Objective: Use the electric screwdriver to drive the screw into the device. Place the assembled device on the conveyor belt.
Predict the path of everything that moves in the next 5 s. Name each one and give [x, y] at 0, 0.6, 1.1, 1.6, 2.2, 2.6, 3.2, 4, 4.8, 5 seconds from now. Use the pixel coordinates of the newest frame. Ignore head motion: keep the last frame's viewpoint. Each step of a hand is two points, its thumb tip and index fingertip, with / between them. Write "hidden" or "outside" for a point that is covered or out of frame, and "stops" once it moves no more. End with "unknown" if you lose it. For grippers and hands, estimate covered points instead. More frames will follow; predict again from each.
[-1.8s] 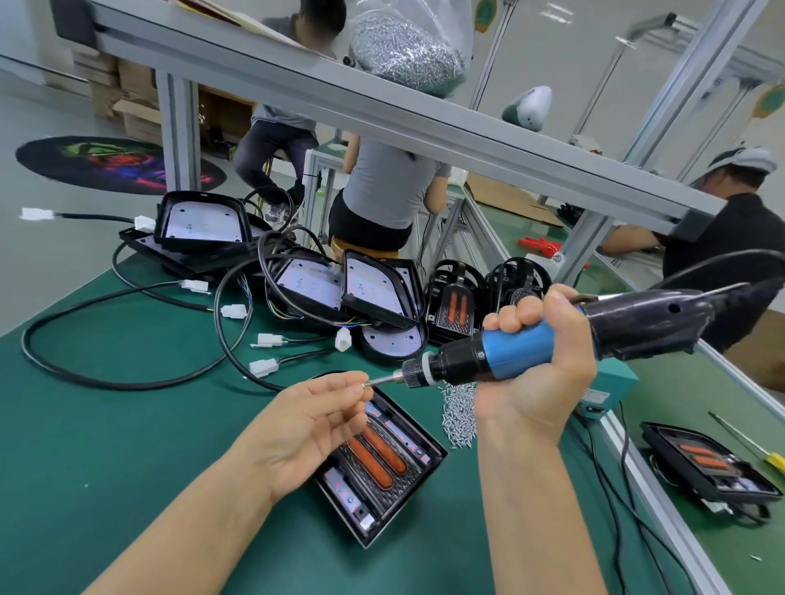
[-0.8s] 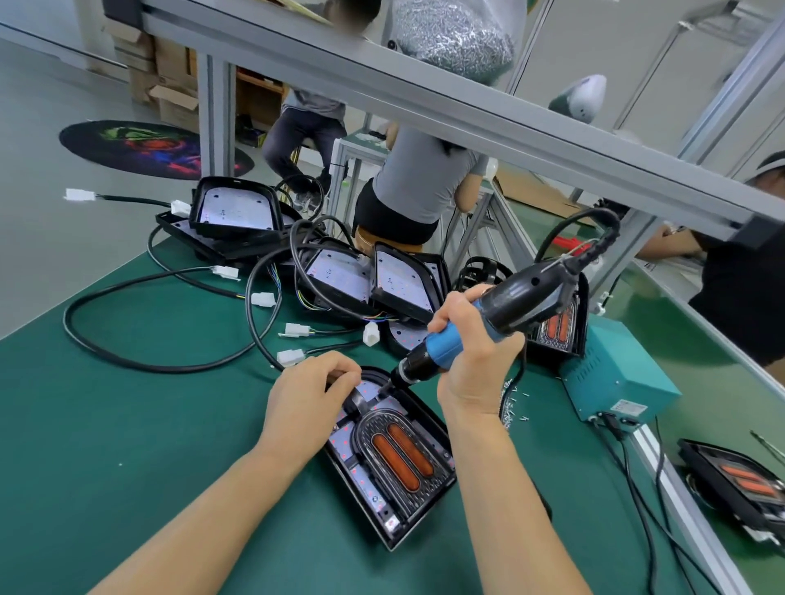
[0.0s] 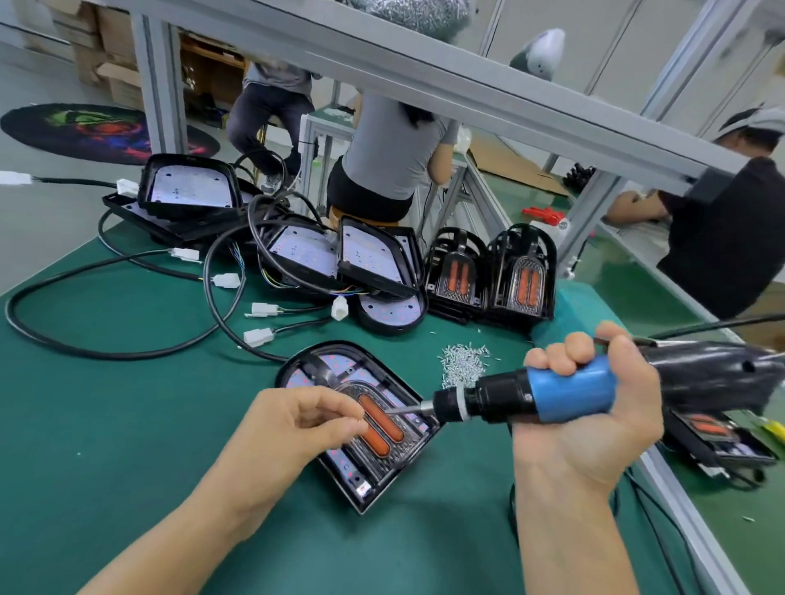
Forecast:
blue and black electric screwdriver: [601, 385] [700, 433] [715, 439] [678, 413] [626, 401] [537, 418] [499, 409] [573, 407] [556, 424] [556, 432]
left hand: [364, 430]/[367, 422] [462, 367]/[468, 377] [436, 365]/[442, 377] [396, 418]/[401, 428] [371, 430]/[375, 445] [338, 443]/[343, 456] [339, 447]/[347, 458] [354, 403]/[363, 418] [410, 344]/[418, 358] [409, 362]/[418, 366]
right hand: [607, 346]/[598, 335] [689, 380]/[704, 375] [699, 393]/[715, 389] [691, 363]/[680, 352] [620, 350]/[621, 341] [489, 380]/[505, 362] [445, 368]/[457, 375] [536, 355]/[593, 359] [528, 377]/[561, 384] [520, 367]/[549, 349]

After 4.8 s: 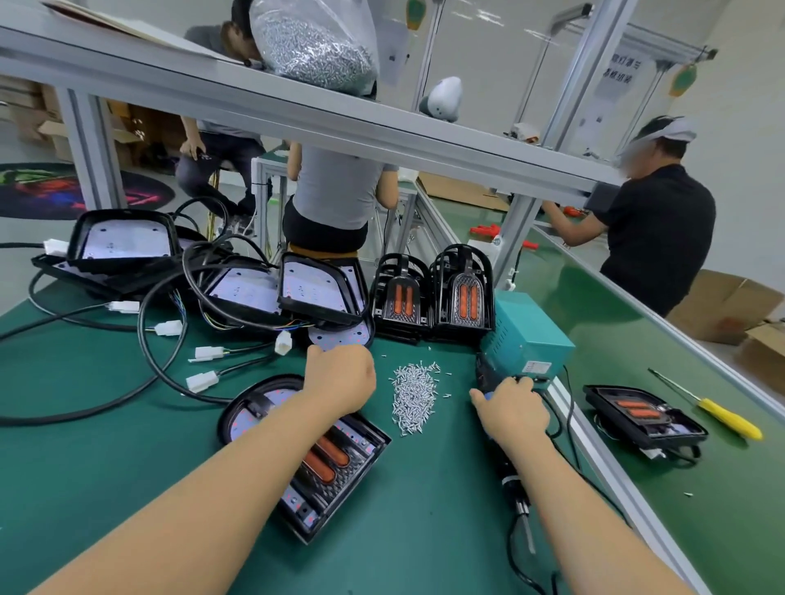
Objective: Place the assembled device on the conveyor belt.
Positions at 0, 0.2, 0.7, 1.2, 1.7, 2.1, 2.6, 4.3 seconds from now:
assembled black lamp with orange strips: [307, 454] [307, 454] [307, 454] [302, 454] [292, 462] [335, 437] [423, 347] [403, 339]
left hand: [355, 369]/[364, 382] [358, 388]/[365, 391] [361, 353]/[372, 362] [199, 378]/[228, 365] [193, 426]/[220, 405] [209, 419]/[226, 367] [196, 392]/[191, 401] [362, 293]/[376, 302]
right hand: [475, 387]/[508, 389] [464, 379]/[490, 358] [376, 381]/[379, 363] [307, 439]/[335, 428] [298, 461]/[325, 430] [365, 447]/[355, 420] [455, 374]/[419, 355] [415, 356]/[409, 336]

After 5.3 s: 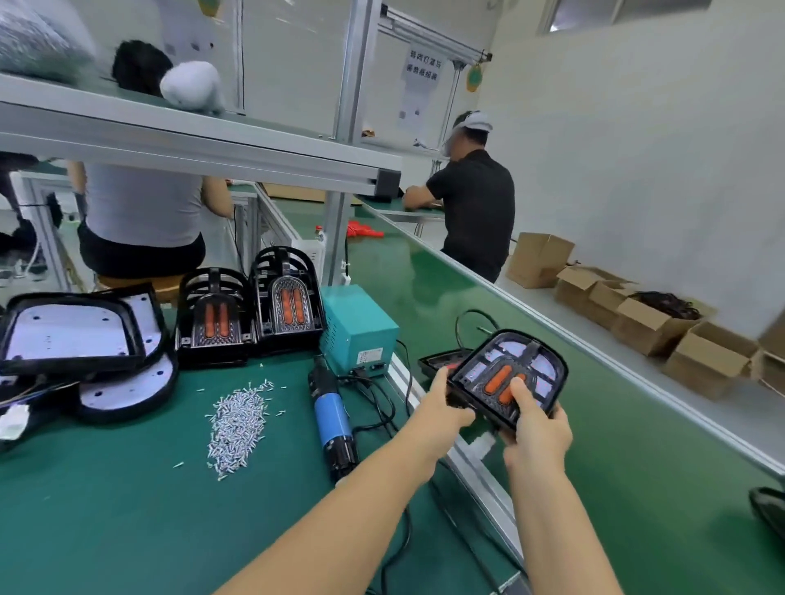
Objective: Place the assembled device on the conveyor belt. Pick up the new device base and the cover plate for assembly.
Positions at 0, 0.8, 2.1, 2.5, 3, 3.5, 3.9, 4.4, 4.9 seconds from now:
assembled black lamp with orange strips: [508, 380] [530, 421] [498, 406] stops
black lamp base with white LED board: [71, 334] [71, 334] [71, 334] [71, 334] [71, 334] [77, 328] [101, 328] [110, 360] [113, 365]
left hand: [472, 409]/[450, 362] [471, 447]/[475, 388] [397, 415]/[416, 386] [293, 396]/[304, 339] [98, 397]/[107, 332] [19, 367]/[42, 357] [51, 407]/[50, 386] outside outside
right hand: [510, 377]/[532, 383] [519, 422]/[550, 440] [425, 374]/[439, 352] [319, 353]/[334, 326] [164, 367]/[177, 330] [98, 365]/[104, 342] [125, 337]/[135, 331] [131, 369]/[120, 362] [131, 375]/[120, 370]

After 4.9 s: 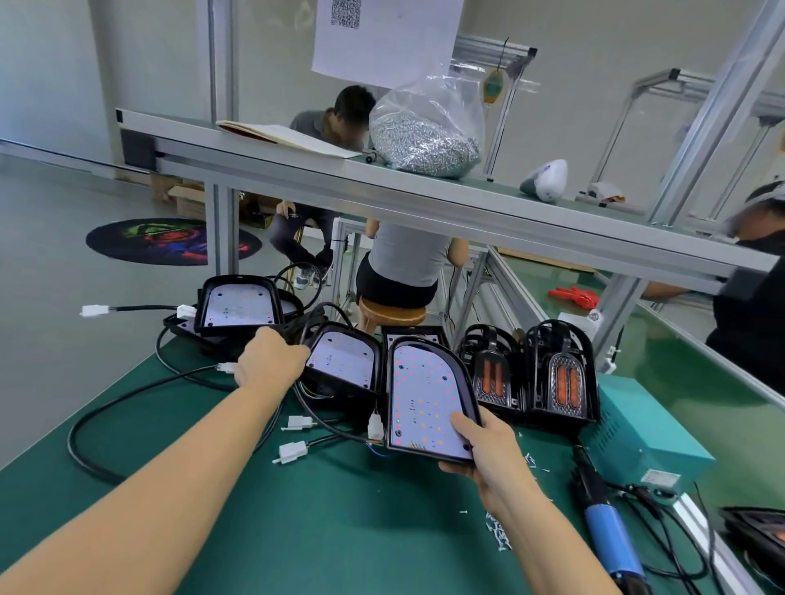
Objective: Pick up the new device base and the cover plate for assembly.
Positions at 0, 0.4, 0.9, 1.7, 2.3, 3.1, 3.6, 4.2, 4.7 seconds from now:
black lamp base with white LED board: [429, 399] [429, 406] [426, 419] [403, 426] [387, 475] [391, 515] [406, 532] [394, 554] [395, 557]
left hand: [297, 350]/[278, 355] [305, 355]/[300, 362] [321, 323]/[316, 315] [280, 337]/[280, 330] [319, 292]/[331, 292] [321, 316]/[336, 280] [314, 411]/[356, 415] [234, 530]/[284, 529] outside/[357, 544]
right hand: [448, 415]/[441, 408] [448, 423]/[440, 415] [449, 431]/[441, 420] [425, 437]/[415, 426] [413, 464]/[401, 448] [418, 489]/[427, 493] [433, 515]/[426, 509] [434, 538]/[423, 514] [438, 496]/[421, 450]

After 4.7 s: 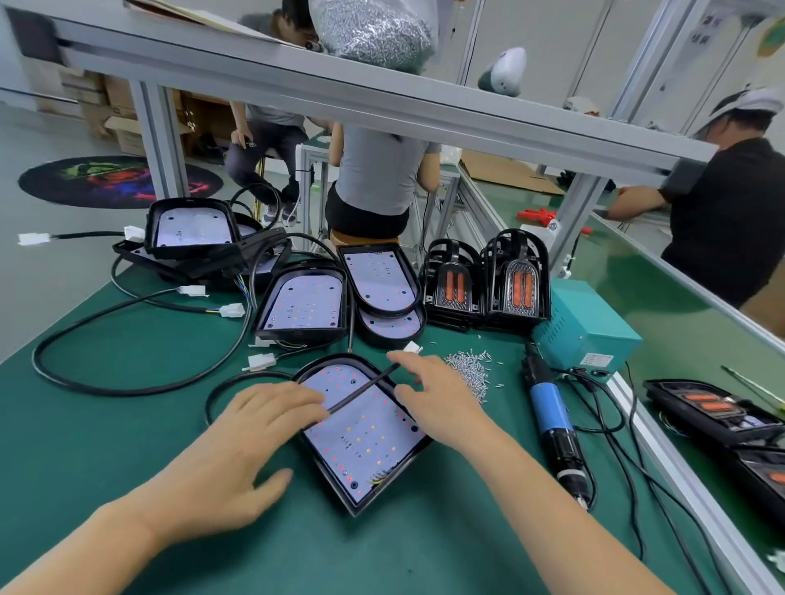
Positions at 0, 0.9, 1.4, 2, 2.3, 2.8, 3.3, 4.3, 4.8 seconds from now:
black lamp base with white LED board: [359, 429] [364, 437] [369, 436] [370, 436] [370, 434] [369, 434] [346, 444] [350, 429] [357, 414]
black cover plate with orange strips: [519, 280] [519, 280] [519, 280] [518, 274] [518, 274] [500, 260] [376, 393] [365, 425] [372, 409]
left hand: [286, 473]/[324, 421] [336, 494]/[336, 467] [278, 452]/[328, 443] [286, 447]/[311, 445] [282, 446]/[311, 442] [282, 448]/[313, 441] [276, 347]/[289, 349] [318, 366]/[329, 374] [333, 344]/[337, 345]
right hand: [399, 383]/[383, 347] [443, 492]/[449, 509] [436, 461]/[435, 468] [482, 306]/[516, 295] [479, 303]/[533, 293] [466, 289]/[505, 272] [363, 465]/[384, 373] [348, 508]/[376, 406] [388, 457]/[397, 400]

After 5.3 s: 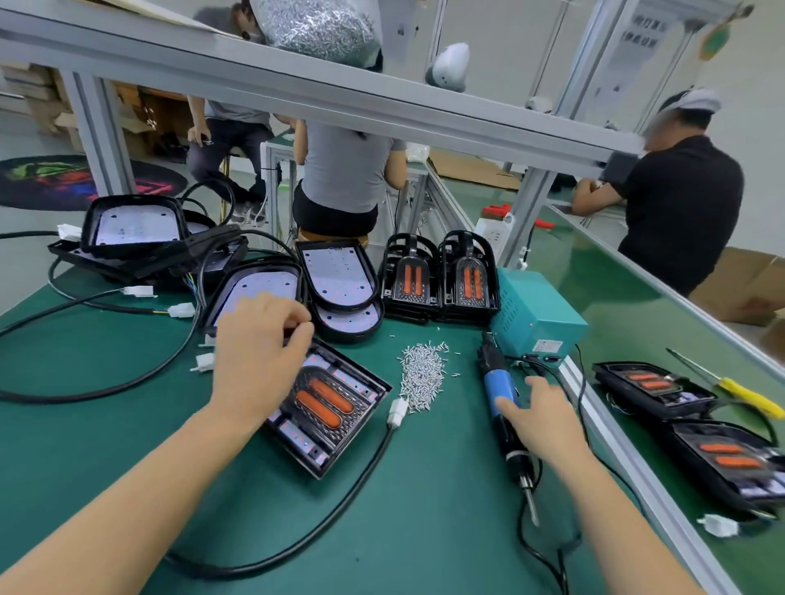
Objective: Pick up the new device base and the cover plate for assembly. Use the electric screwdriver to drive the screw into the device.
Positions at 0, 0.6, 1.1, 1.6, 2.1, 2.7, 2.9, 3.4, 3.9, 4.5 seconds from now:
blue and black electric screwdriver: [503, 402] [517, 399] [537, 367] [573, 339] [572, 326] [488, 279] [442, 274] [416, 278] [426, 285] [408, 295]
left hand: [304, 322]/[303, 323] [409, 394]/[414, 394] [408, 392]/[423, 404] [413, 388]/[424, 398] [411, 372]/[420, 381] [338, 364]/[342, 369] [332, 362]/[338, 366] [328, 364]/[333, 363] [328, 362]/[332, 360] [319, 372]/[325, 363]
right hand: [497, 400]/[527, 385] [483, 402]/[517, 396] [494, 380]/[508, 373] [511, 337]/[534, 318] [514, 326]/[537, 305] [509, 264]/[523, 253] [482, 258]/[498, 245] [467, 258]/[487, 244] [470, 259]/[489, 244] [458, 267]/[476, 255]

